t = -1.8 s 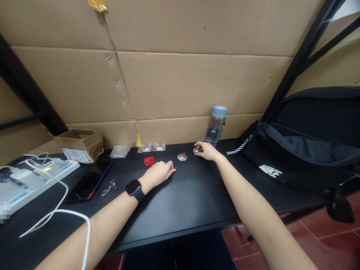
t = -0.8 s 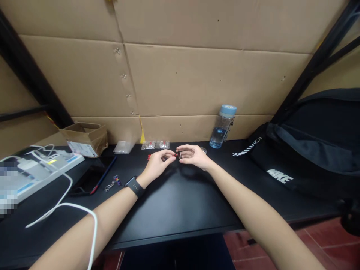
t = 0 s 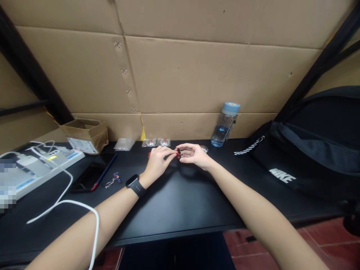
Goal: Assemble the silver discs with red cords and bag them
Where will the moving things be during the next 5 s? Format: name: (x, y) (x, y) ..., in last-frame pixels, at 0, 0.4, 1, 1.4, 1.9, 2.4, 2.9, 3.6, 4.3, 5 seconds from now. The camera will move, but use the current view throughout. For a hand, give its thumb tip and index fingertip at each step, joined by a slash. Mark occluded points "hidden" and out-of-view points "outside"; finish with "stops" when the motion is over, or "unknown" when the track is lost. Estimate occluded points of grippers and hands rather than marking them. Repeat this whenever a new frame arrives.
silver disc: (179, 154) (179, 153) (178, 153) (177, 153) (175, 152) (174, 154) (173, 153) (174, 153) (177, 155) (181, 163)
right hand: (181, 162)/(177, 148) (181, 161)/(177, 147) (180, 160)/(176, 147) (178, 160)/(175, 147) (175, 160)/(178, 152) (176, 162)/(175, 151) (175, 160)/(176, 151) (174, 159)/(177, 153) (177, 153)/(177, 158) (183, 157)/(183, 159)

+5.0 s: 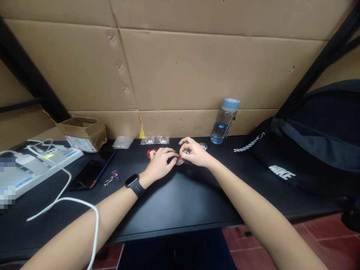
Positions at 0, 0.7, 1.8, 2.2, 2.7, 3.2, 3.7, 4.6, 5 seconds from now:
small clear plastic bag: hidden hidden (124, 142) (124, 142) (125, 141) (125, 141) (125, 141) (122, 141) (103, 132)
left hand: (177, 158)/(179, 158) (178, 160)/(178, 163) (117, 138)/(117, 139) (123, 139)/(118, 141) (122, 142)/(122, 142) (121, 143)/(121, 142) (121, 141)/(121, 138) (129, 141)/(112, 131) (109, 133)/(104, 124)
right hand: (181, 155)/(181, 157) (188, 151)/(186, 148) (191, 150)/(188, 149) (191, 149)/(189, 150) (191, 150)/(188, 151) stops

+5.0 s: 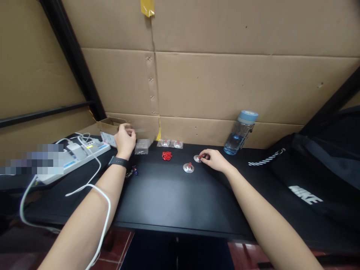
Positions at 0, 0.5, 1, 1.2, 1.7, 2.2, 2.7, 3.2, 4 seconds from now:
silver disc: (197, 158) (198, 159) (202, 162) (206, 163) (195, 154) (194, 151) (189, 153) (190, 152) (206, 163)
silver disc: (188, 168) (188, 168) (189, 169) (187, 169) (187, 152) (186, 151) (188, 153) (189, 152) (204, 165)
short red cord: (190, 166) (190, 166) (190, 166) (188, 167) (184, 150) (185, 150) (185, 151) (186, 151) hidden
small clear plastic bag: (129, 131) (188, 148) (192, 155) (192, 155) (192, 155) (192, 155) hidden hidden (193, 158)
left hand: (134, 132)/(131, 125) (186, 154)/(186, 150) (192, 168)/(192, 169) (189, 165)/(189, 168) (184, 150)/(185, 153) (185, 149)/(185, 150) (187, 152)/(186, 151) (186, 150)/(187, 152) (196, 176)/(201, 169)
right hand: (202, 159)/(199, 157) (202, 159)/(198, 160) (205, 162)/(203, 163) (210, 162)/(208, 165) (200, 153)/(199, 154) (196, 151)/(197, 152) (191, 153)/(191, 150) (192, 154)/(192, 145) (207, 169)/(205, 165)

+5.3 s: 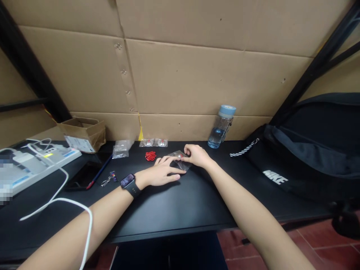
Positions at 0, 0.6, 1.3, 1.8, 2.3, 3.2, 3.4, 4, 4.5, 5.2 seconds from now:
silver disc: (183, 158) (180, 157) (177, 158) (179, 162) (177, 159) (174, 143) stops
silver disc: (183, 159) (179, 158) (177, 159) (179, 162) (177, 160) (174, 143) stops
small clear plastic bag: (179, 162) (180, 163) (177, 157) (179, 162) (177, 159) (174, 143) stops
left hand: (180, 177)/(186, 173) (174, 164)/(178, 159) (171, 155)/(168, 162) (168, 165)/(175, 162) (171, 160)/(172, 153) (146, 148)/(149, 146) (131, 141)/(127, 135) (151, 155)/(155, 155) (156, 155)/(157, 157) (157, 154)/(156, 157)
right hand: (182, 160)/(187, 155) (188, 162)/(184, 155) (183, 156)/(186, 162) (187, 166)/(178, 162) (183, 159)/(178, 154) (178, 144)/(176, 142) (183, 143)/(182, 141) (198, 154)/(195, 147) (199, 152)/(197, 147) (195, 155)/(193, 146)

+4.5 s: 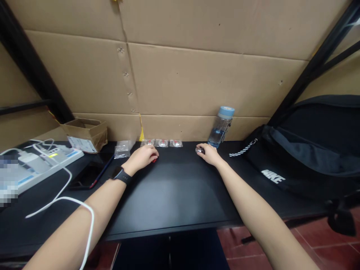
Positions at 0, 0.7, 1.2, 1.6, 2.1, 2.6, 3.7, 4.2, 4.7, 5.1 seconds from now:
silver disc: (200, 150) (196, 150) (184, 163) (183, 164) (181, 158) (178, 159) (176, 155) (176, 155) (176, 155) (178, 157)
short red cord: hidden (156, 159) (172, 167) (171, 168) (175, 160) (175, 159) hidden hidden (174, 157) (175, 157)
left hand: (156, 156)/(157, 158) (158, 155)/(157, 157) (174, 168)/(174, 165) (172, 166)/(170, 168) (175, 161)/(174, 162) (176, 160)/(176, 159) (175, 157)/(175, 158) stops
right hand: (199, 153)/(196, 148) (195, 155)/(193, 147) (184, 169)/(181, 159) (183, 171)/(180, 162) (181, 165)/(180, 155) (179, 167)/(178, 155) (177, 164)/(178, 150) (176, 164)/(177, 150) (177, 161)/(179, 152) (180, 152)/(180, 158)

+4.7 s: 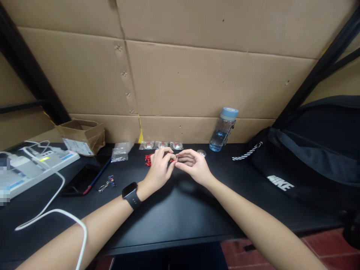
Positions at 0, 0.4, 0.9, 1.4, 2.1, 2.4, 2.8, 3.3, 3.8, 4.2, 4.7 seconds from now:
silver disc: (176, 159) (178, 162) (178, 162) (179, 162) (178, 160) (178, 162) (179, 163) (178, 164) (176, 169) (182, 173) (184, 173)
short red cord: (174, 160) (175, 161) (176, 161) (178, 162) (177, 161) (176, 161) (177, 162) (175, 166) (178, 168) (184, 169) (186, 169)
left hand: (175, 161)/(175, 160) (175, 161)/(176, 160) (175, 160)/(175, 160) (175, 161)/(176, 162) (176, 161)/(176, 163) (177, 163)/(177, 164) (177, 163)/(177, 164) (179, 171)/(180, 154) (178, 170)/(179, 168) (163, 160)/(166, 159) (154, 165)/(153, 164)
right hand: (177, 166)/(180, 155) (181, 156)/(180, 163) (179, 161)/(178, 164) (178, 163)/(176, 165) (177, 166)/(177, 166) (178, 166)/(178, 167) (180, 165)/(179, 167) (181, 166)/(181, 168) (181, 168)/(181, 169) (184, 170)/(186, 170) (201, 156)/(198, 150)

